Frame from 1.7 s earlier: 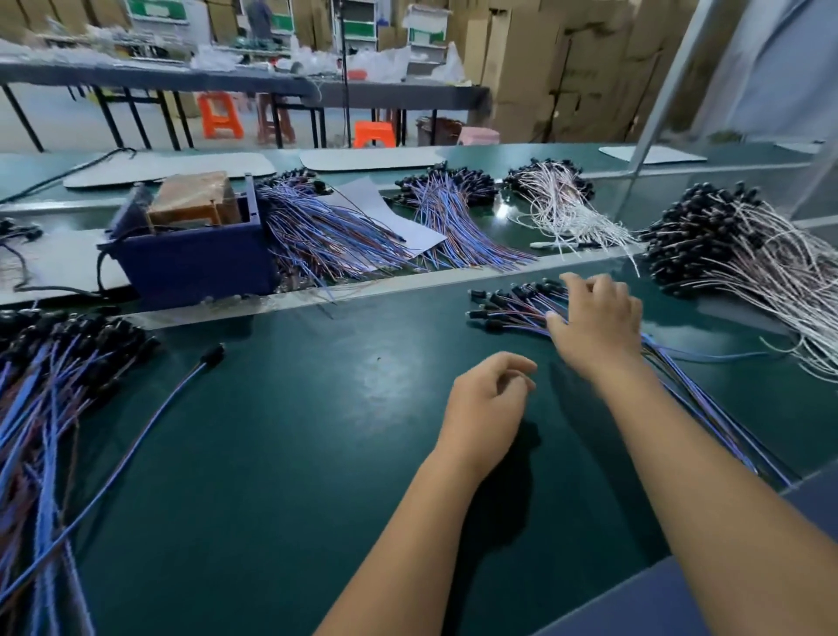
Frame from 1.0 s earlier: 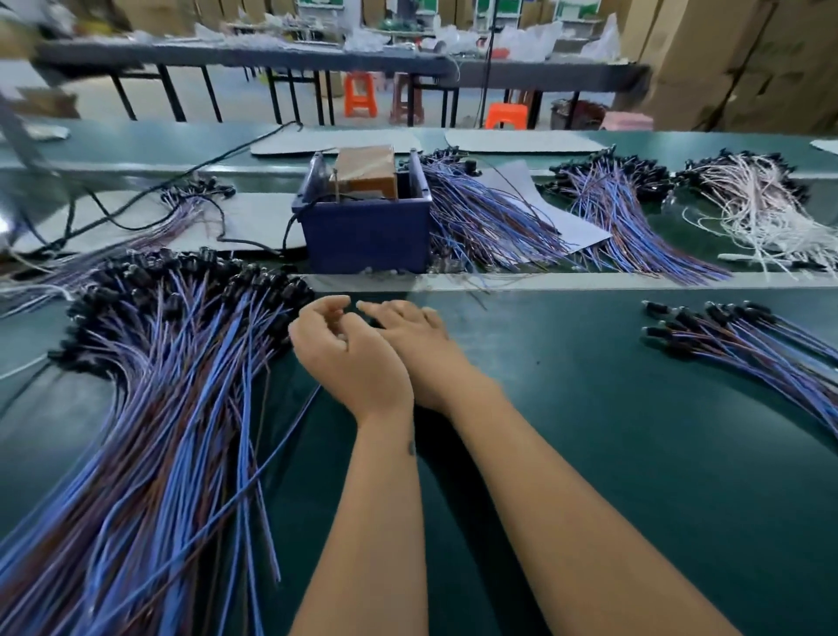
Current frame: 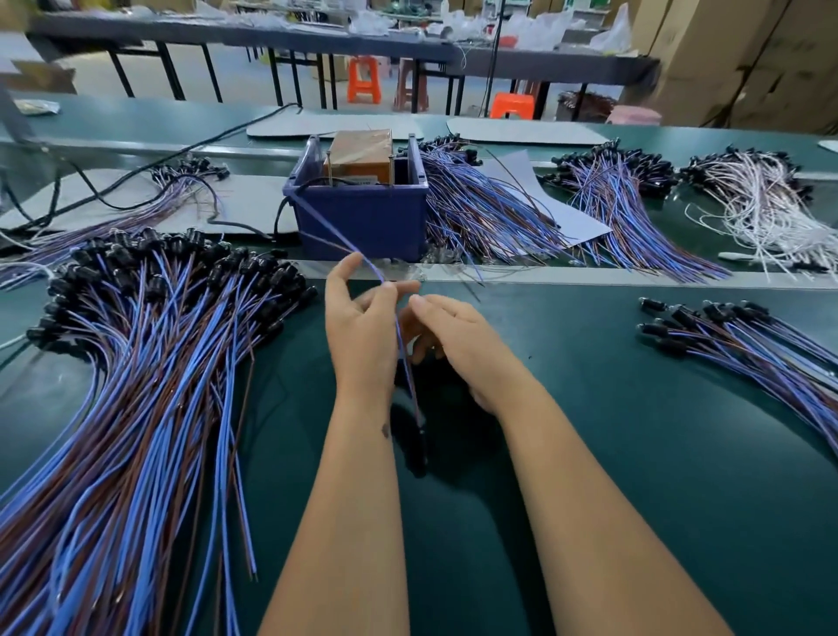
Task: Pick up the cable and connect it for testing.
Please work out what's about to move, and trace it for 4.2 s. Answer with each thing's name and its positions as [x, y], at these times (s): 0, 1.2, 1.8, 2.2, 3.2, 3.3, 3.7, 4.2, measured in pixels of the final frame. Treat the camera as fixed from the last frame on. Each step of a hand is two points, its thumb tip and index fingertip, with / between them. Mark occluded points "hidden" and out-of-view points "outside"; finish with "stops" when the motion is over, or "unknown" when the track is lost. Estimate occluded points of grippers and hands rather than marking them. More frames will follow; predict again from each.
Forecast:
blue and brown cable with black bulb socket: [394, 315] [393, 320] [420, 319] [416, 327] [409, 328] stops
left hand: [385, 287]/[367, 257] [384, 278]/[385, 270] [422, 300]/[423, 287] [417, 297]/[413, 278] [366, 284]/[384, 284] [362, 287]/[379, 284] [362, 284]/[380, 281] [356, 282]/[373, 278]
right hand: [408, 301]/[395, 328] [395, 318]/[391, 321] [414, 287]/[404, 293] [424, 287]/[415, 290] [417, 286]/[411, 288] [414, 289]/[406, 290] stops

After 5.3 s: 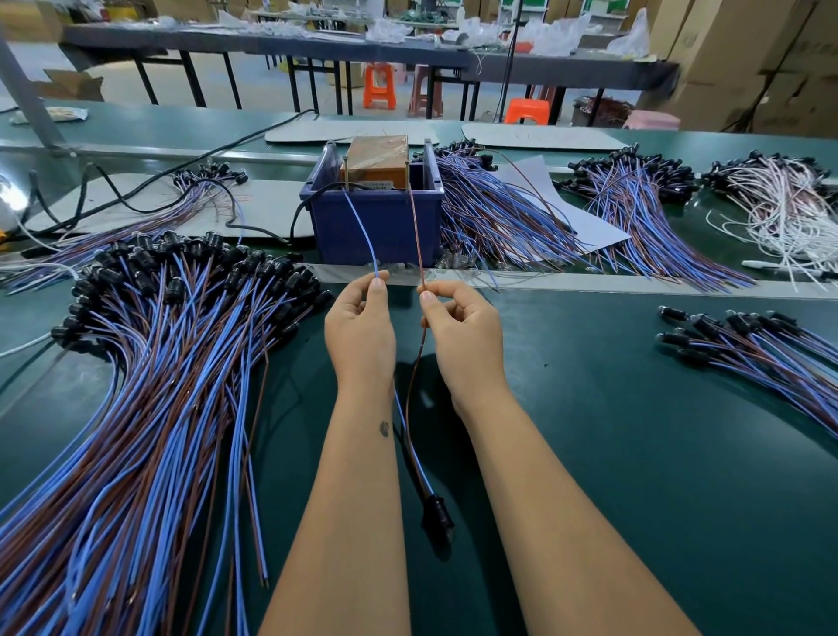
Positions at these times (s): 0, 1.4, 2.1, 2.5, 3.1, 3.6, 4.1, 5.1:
blue and brown cable with black bulb socket: [420, 334] [419, 335] [422, 334] [422, 336] [423, 335] [387, 350] [426, 284] outside
left hand: [373, 282]/[389, 276] [379, 279]/[397, 273] [379, 280]/[396, 272] [378, 279]/[393, 272] [375, 280]/[393, 275] [389, 276]/[410, 284] [373, 271]/[373, 274] [742, 461]/[803, 467]
right hand: [425, 292]/[417, 290] [422, 292]/[414, 293] [426, 288]/[419, 286] [426, 289]/[420, 285] [429, 290]/[420, 287] [400, 307]/[398, 310] [455, 267]/[437, 266] [833, 379]/[837, 370]

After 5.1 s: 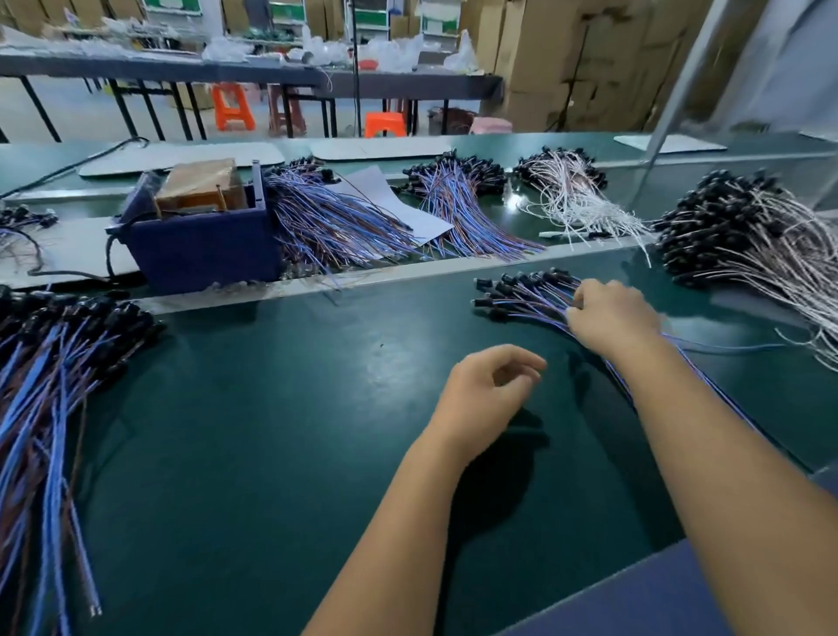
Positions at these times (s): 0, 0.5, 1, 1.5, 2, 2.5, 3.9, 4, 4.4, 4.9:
blue and brown cable with black bulb socket: hidden hidden hidden hidden hidden [57, 413] [228, 356] [237, 354] [248, 353] [258, 344]
left hand: [519, 380]/[546, 371] [231, 335]/[249, 317] [193, 346]/[169, 334] [173, 351]/[145, 334] [180, 333]/[155, 333] [153, 302]/[168, 336] [226, 297]/[250, 285] [253, 296]/[280, 291] [246, 295]/[283, 289] [236, 300]/[259, 296]
right hand: [579, 307]/[584, 301] [316, 337]/[318, 311] [239, 357]/[234, 347] [231, 351]/[228, 350] [230, 349]/[228, 349] [250, 308]/[228, 322] [218, 333]/[213, 412] [241, 306]/[230, 361] [245, 327]/[241, 328] [251, 310]/[244, 318]

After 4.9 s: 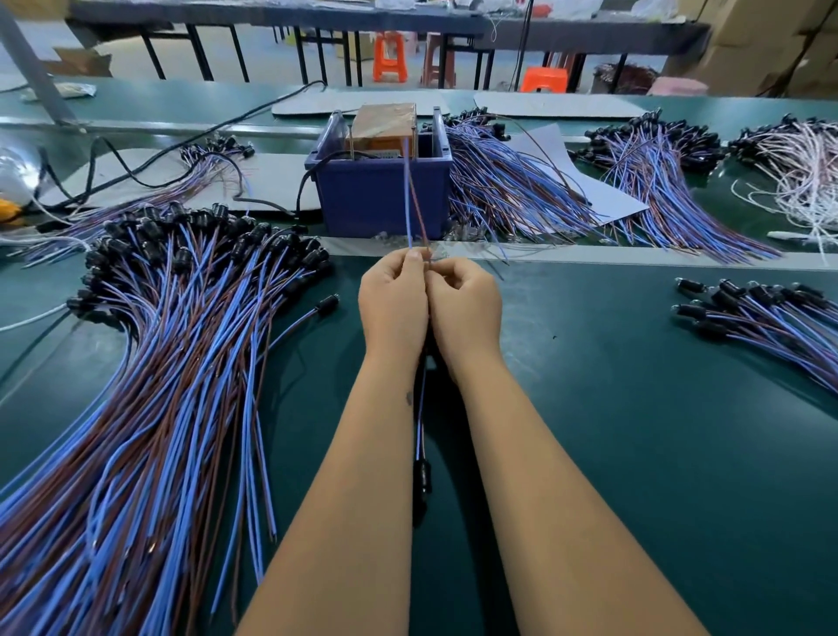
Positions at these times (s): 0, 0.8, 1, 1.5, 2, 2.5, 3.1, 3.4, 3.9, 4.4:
blue and brown cable with black bulb socket: [424, 308] [425, 321] [424, 323] [425, 321] [425, 321] [424, 324] [413, 323] [428, 293] [555, 289] outside
left hand: [411, 257]/[435, 257] [379, 254]/[400, 252] [380, 253]/[403, 262] [374, 248]/[395, 264] [369, 248]/[390, 244] [368, 248]/[388, 244] [399, 246]/[419, 258] [383, 246]/[399, 255] [513, 317]/[511, 315] [787, 465]/[835, 457]
right hand: [424, 271]/[418, 278] [434, 270]/[426, 273] [434, 271]/[425, 274] [432, 269]/[424, 274] [433, 269]/[424, 270] [433, 270]/[423, 274] [422, 269]/[407, 271] [396, 280]/[401, 250] [578, 263]/[551, 269] [802, 307]/[792, 330]

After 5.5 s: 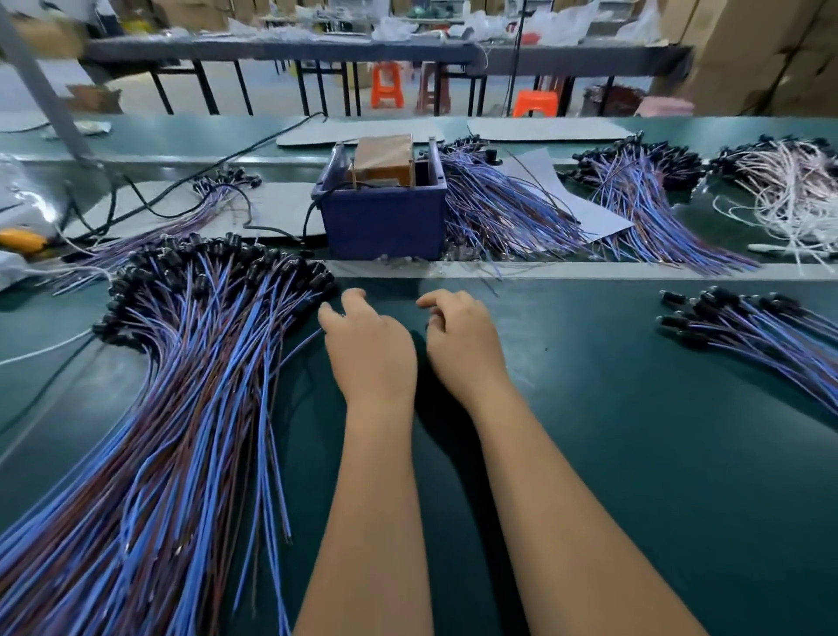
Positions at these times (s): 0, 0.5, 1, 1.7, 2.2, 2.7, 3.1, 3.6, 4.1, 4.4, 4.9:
blue and brown cable with black bulb socket: [280, 365] [293, 342] [378, 290] [420, 334] [439, 332] [437, 353] [433, 351] [440, 350] stops
left hand: [366, 325]/[355, 294] [381, 275]/[395, 267] [480, 287]/[511, 338] [410, 280]/[418, 263] [413, 286]/[434, 282] [390, 288]/[408, 281] [374, 287]/[395, 286] [361, 296]/[365, 270] [366, 290]/[373, 262] [364, 289]/[376, 267] [365, 290]/[368, 260]
right hand: [440, 316]/[418, 301] [422, 292]/[401, 291] [473, 264]/[447, 265] [412, 320]/[409, 351] [441, 288]/[430, 294] [441, 295]/[423, 300] [431, 298]/[419, 291] [447, 298]/[425, 292] [447, 294]/[427, 286] [452, 294]/[432, 285] [451, 292]/[432, 283]

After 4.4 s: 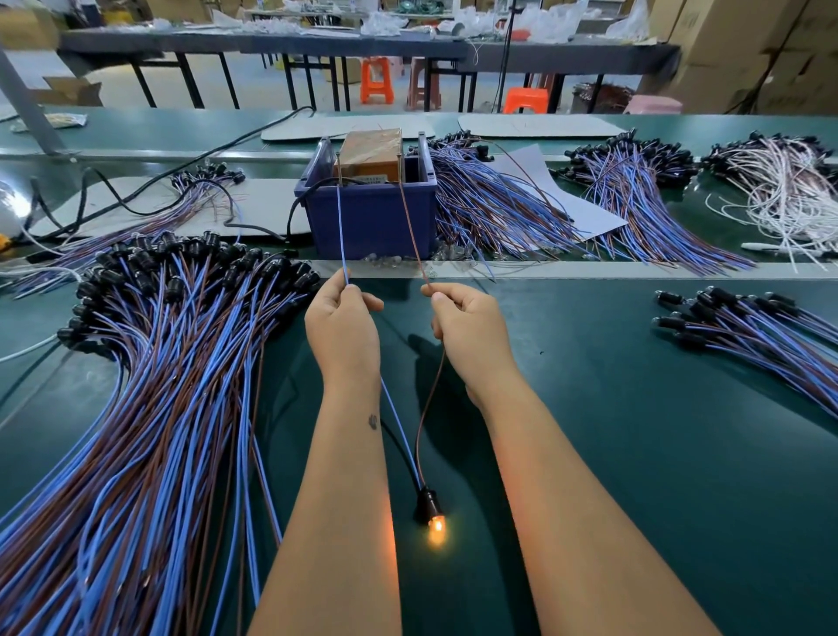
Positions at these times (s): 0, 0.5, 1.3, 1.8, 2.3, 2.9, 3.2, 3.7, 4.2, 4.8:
blue and brown cable with black bulb socket: [435, 354] [435, 354] [436, 355] [410, 343] [434, 284] [708, 382] outside hidden hidden hidden
left hand: [350, 292]/[362, 268] [351, 292]/[354, 261] [358, 287]/[362, 259] [400, 278]/[421, 285] [396, 277]/[403, 285] [684, 416]/[708, 412] [723, 436]/[758, 432] [432, 318]/[436, 299] [360, 305]/[339, 298] [367, 274]/[388, 269]
right hand: [442, 296]/[422, 286] [442, 294]/[422, 284] [440, 292]/[421, 280] [429, 296]/[416, 295] [483, 270]/[458, 272] [701, 320]/[685, 316] [831, 352]/outside [498, 322]/[503, 286] [404, 319]/[404, 307] [426, 274]/[399, 287]

